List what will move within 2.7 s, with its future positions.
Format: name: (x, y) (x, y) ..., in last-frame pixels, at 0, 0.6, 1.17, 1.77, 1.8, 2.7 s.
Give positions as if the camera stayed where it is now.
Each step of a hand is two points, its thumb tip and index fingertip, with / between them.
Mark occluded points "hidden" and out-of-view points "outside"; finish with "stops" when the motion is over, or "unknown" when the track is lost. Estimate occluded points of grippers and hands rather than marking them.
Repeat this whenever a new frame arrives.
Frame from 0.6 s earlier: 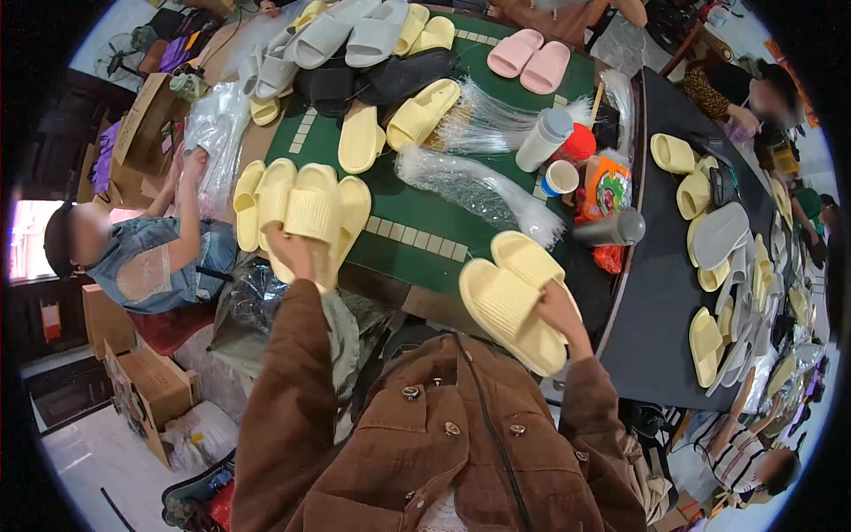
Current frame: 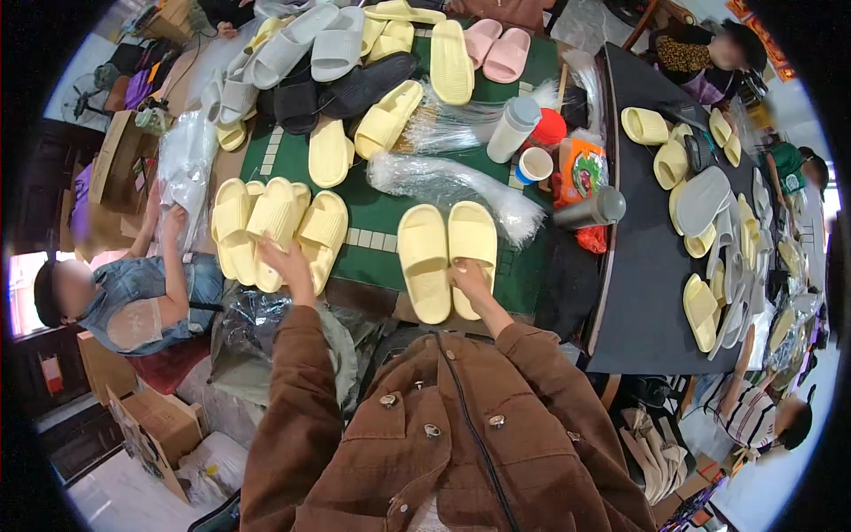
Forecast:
thin clear plastic tie: hidden hidden hidden (511, 242) (511, 242) (474, 286)
left hand: (296, 239)/(269, 231) (453, 272)/(467, 241) (459, 291)/(472, 254) (478, 278)/(480, 251) (484, 275)/(484, 251) (419, 289)/(430, 291)
right hand: (454, 268)/(457, 260) (636, 194)/(617, 178) (525, 233)/(520, 231) (520, 241)/(517, 242) (517, 245)/(513, 245) (506, 291)/(499, 296)

